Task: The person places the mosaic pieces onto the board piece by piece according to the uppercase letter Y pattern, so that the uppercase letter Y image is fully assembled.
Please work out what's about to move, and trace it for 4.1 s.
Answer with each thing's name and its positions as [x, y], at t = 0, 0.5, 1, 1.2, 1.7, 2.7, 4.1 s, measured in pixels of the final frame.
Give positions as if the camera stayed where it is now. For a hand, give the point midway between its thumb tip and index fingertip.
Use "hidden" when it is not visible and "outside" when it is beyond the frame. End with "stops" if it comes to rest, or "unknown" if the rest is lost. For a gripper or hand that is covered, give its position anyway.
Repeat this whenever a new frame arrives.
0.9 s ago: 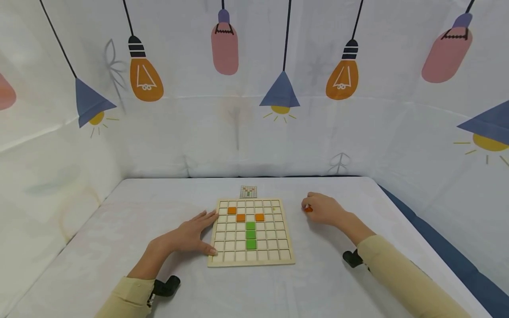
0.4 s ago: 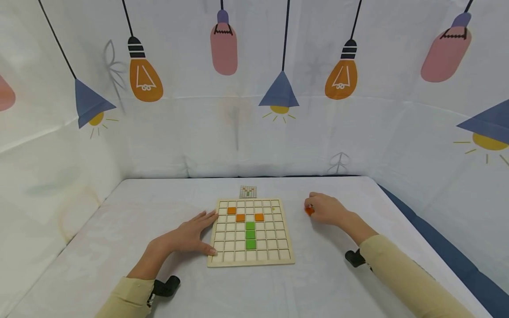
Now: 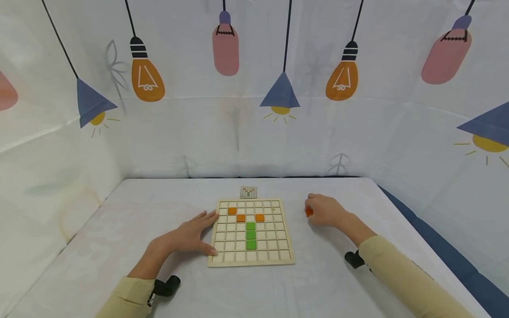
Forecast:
orange square mosaic piece: [309, 212] [303, 212] [296, 211] [293, 211] [287, 210] [274, 209] [268, 208]
right hand: [312, 218] [306, 217] [299, 217] [296, 216] [290, 216] [276, 213] [269, 213]

